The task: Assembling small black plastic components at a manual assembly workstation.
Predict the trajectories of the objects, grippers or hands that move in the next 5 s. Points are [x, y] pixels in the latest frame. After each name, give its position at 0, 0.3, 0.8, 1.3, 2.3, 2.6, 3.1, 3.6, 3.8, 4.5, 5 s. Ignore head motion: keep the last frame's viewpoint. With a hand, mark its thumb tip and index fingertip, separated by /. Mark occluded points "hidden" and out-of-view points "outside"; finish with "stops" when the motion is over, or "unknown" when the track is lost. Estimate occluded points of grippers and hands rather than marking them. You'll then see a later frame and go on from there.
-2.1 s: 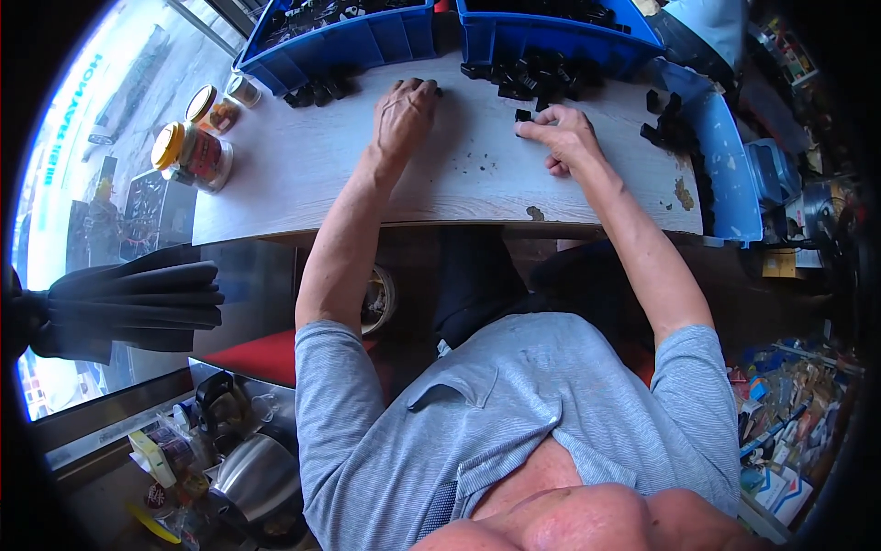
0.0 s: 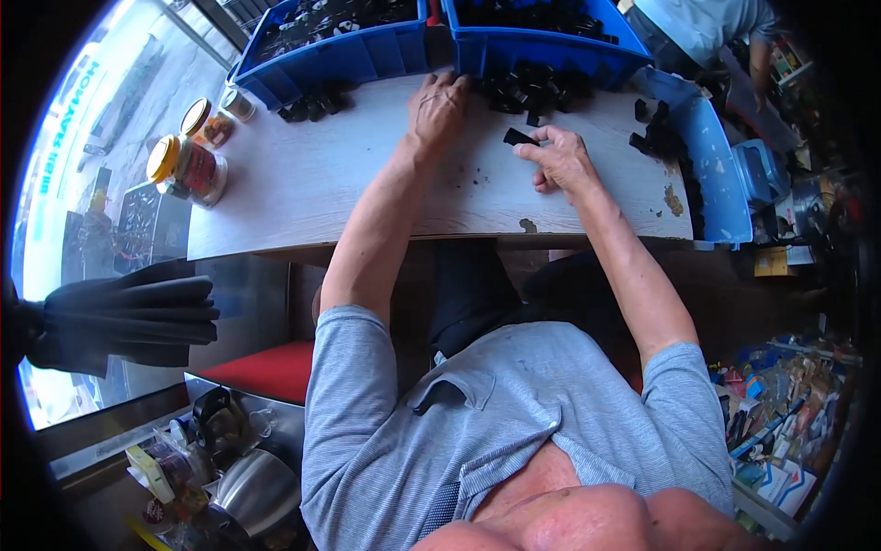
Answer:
black plastic housing: [518, 136] [582, 130] [630, 124] stops
black plastic housing: hidden [469, 109] [526, 128] [536, 127] [511, 144] [522, 151] [522, 150] [522, 149] [520, 150] [640, 142] [597, 116]
small black plastic insert: hidden hidden hidden hidden [418, 130] [513, 151] [515, 153] hidden hidden hidden hidden
small black plastic insert: hidden hidden hidden hidden [335, 115] [335, 115] [335, 115] [335, 115] [335, 115] [370, 115] [378, 114]
left hand: [458, 96]/[468, 81] [456, 118]/[464, 98] [517, 129]/[522, 114] [491, 127]/[494, 109] [406, 142]/[410, 126] [493, 150]/[511, 136] [499, 159]/[519, 143] [497, 168]/[520, 144] [493, 165]/[511, 141] [366, 127]/[368, 110] [372, 123]/[377, 104]
right hand: [516, 146]/[527, 141] [583, 139]/[589, 136] [549, 131]/[548, 130] [539, 140]/[541, 142] [515, 155]/[530, 152] [519, 162]/[527, 154] [525, 159]/[524, 150] [523, 162]/[519, 146] [521, 162]/[519, 147] [632, 127]/[636, 130] [537, 112]/[544, 115]

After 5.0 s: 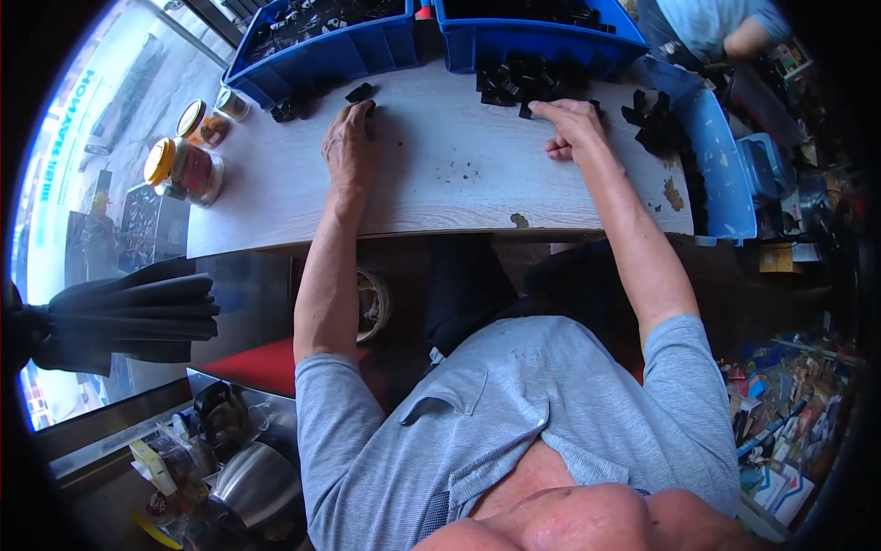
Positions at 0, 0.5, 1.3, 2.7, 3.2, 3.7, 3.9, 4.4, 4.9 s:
black plastic housing: [595, 107] [595, 107] [595, 107] [595, 107] [637, 97] hidden hidden hidden hidden
small black plastic insert: [369, 110] [369, 113] [499, 124] hidden hidden hidden hidden hidden hidden
black plastic housing: [526, 110] [537, 117] [507, 129] hidden hidden hidden hidden hidden hidden
small black plastic insert: [361, 92] [361, 92] [361, 92] [361, 92] [361, 92] [361, 92] [361, 92] [353, 91] [410, 110]
pile of black plastic components: [658, 128] [658, 128] [658, 128] [658, 128] [674, 122] [686, 131] hidden hidden hidden
left hand: [364, 120]/[369, 101] [369, 117]/[362, 104] [489, 129]/[493, 117] [584, 153]/[587, 115] [646, 144]/[640, 98] [692, 156]/[686, 121] [663, 150]/[666, 130] [373, 100]/[368, 84] [412, 141]/[425, 111]
right hand: [532, 104]/[540, 107] [531, 111]/[535, 114] [501, 139]/[505, 143] [620, 127]/[620, 129] [647, 152]/[645, 152] [656, 160]/[652, 156] [661, 159]/[653, 154] [654, 153]/[650, 149] [656, 112]/[666, 105]

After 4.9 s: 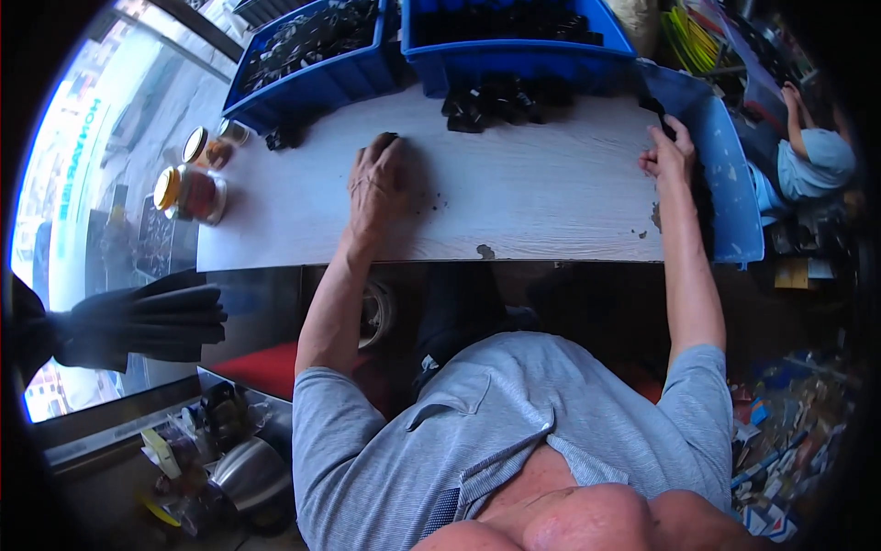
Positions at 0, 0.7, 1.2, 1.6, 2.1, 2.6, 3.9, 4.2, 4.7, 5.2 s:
small black plastic insert: [387, 139] [403, 150] [422, 158] [429, 155] [428, 153] [427, 151] [410, 157] [439, 150] [460, 136] [482, 158]
black plastic housing: hidden hidden hidden hidden hidden [577, 103] [523, 161] [521, 161] [522, 161] [510, 167]
left hand: [392, 168]/[402, 139] [406, 180]/[417, 145] [411, 174]/[420, 148] [416, 170]/[424, 146] [417, 168]/[422, 146] [419, 166]/[421, 144] [476, 161]/[476, 137] [429, 175]/[431, 150] [461, 149]/[459, 140] [479, 167]/[481, 148]
right hand: [650, 126]/[662, 117] [648, 112]/[655, 106] [643, 105]/[655, 99] [640, 104]/[650, 100] [627, 112]/[639, 105] [563, 109]/[571, 97] [541, 166]/[552, 153] [527, 170]/[537, 149] [527, 167]/[538, 158] [527, 162]/[530, 162]

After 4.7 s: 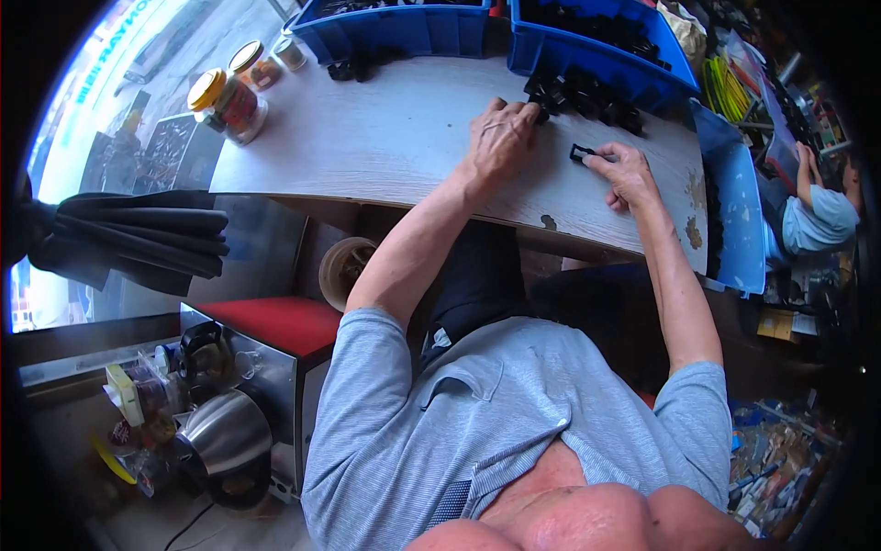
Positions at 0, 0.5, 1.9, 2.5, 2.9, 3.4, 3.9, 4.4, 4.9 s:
small black plastic insert: [540, 114] [561, 138] hidden hidden hidden hidden hidden hidden hidden
black plastic housing: [582, 154] [571, 156] [595, 164] [593, 161] [587, 154] [592, 153] [693, 153] hidden hidden
small black plastic insert: hidden hidden hidden hidden hidden [421, 72] [485, 128] [500, 129] [550, 122]
black plastic housing: hidden hidden hidden hidden hidden hidden hidden [628, 123] [596, 135]
bunch of small black plastic inserts: [348, 69] [348, 69] [348, 69] [348, 69] [352, 64] [391, 69] [397, 76] stops
left hand: [534, 126]/[533, 119] [551, 146]/[558, 129] [571, 168]/[593, 153] [569, 163]/[584, 140] [367, 64]/[345, 55] [401, 80]/[398, 62] [467, 142]/[481, 115] [487, 141]/[497, 120] [545, 128]/[544, 116]
right hand: [589, 160]/[596, 155] [589, 155]/[589, 157] [594, 173]/[589, 158] [592, 172]/[592, 159] [591, 167]/[597, 156] [592, 164]/[601, 154] [682, 153]/[686, 156] [629, 128]/[635, 127] [594, 148]/[599, 151]

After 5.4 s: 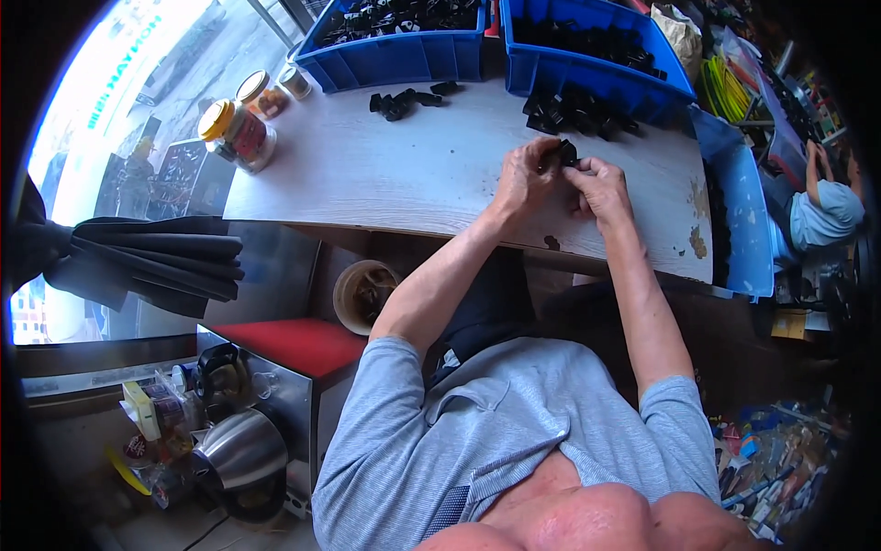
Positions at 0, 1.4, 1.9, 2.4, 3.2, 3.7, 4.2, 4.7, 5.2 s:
black plastic housing: [569, 153] [572, 161] [579, 152] [566, 153] [570, 170] [585, 162] hidden hidden hidden
small black plastic insert: [445, 88] [445, 88] [445, 88] [445, 88] [445, 88] [473, 103] [505, 122] [515, 127] [514, 132]
black plastic housing: hidden hidden hidden hidden hidden hidden hidden [635, 133] [622, 156]
left hand: [555, 156]/[556, 141] [551, 164]/[561, 149] [551, 149]/[552, 135] [556, 159]/[560, 143] [545, 185]/[570, 163] [447, 101]/[448, 83] [499, 141]/[511, 127] [494, 142]/[522, 135] [501, 149]/[521, 141]
right hand: [564, 165]/[568, 172] [576, 170]/[583, 163] [575, 165]/[577, 167] [568, 170]/[570, 164] [563, 180]/[563, 163] [588, 171]/[595, 167] [655, 150]/[666, 147] [624, 136]/[634, 126] [628, 166]/[632, 162]

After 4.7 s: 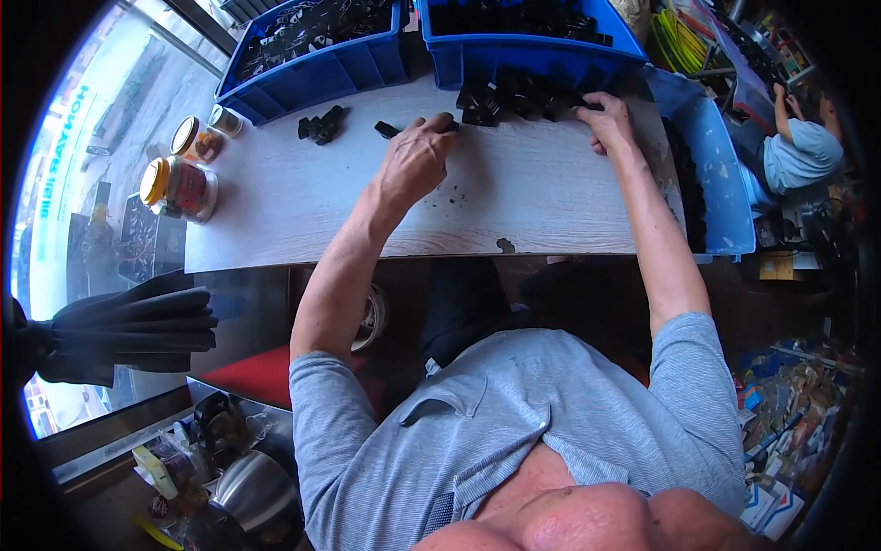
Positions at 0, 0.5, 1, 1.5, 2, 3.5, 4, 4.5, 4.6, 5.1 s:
small black plastic insert: [450, 125] [450, 130] [499, 158] [547, 168] [548, 167] hidden hidden hidden hidden hidden
black plastic housing: [585, 105] [574, 134] [545, 165] [555, 169] [556, 167] [659, 136] stops
small black plastic insert: [387, 129] [387, 129] [387, 129] [387, 129] [387, 129] [443, 155] [444, 155] [466, 142] [499, 136] [520, 149]
black plastic housing: hidden hidden hidden hidden hidden hidden [558, 104] [554, 131] [540, 139] [530, 153]
left hand: [433, 143]/[461, 130] [441, 149]/[462, 136] [481, 164]/[492, 145] [527, 168]/[542, 156] [531, 171]/[553, 156] [429, 177]/[441, 139] [433, 171]/[437, 146] [463, 156]/[460, 138] [492, 145]/[491, 129] [517, 152]/[520, 135]
right hand: [575, 110]/[584, 97] [582, 142]/[587, 136] [556, 176]/[561, 165] [557, 177]/[556, 164] [563, 178]/[559, 163] [610, 119]/[614, 128] [548, 98]/[566, 118] [559, 138]/[562, 139] [548, 149]/[550, 141] [536, 163]/[534, 148]

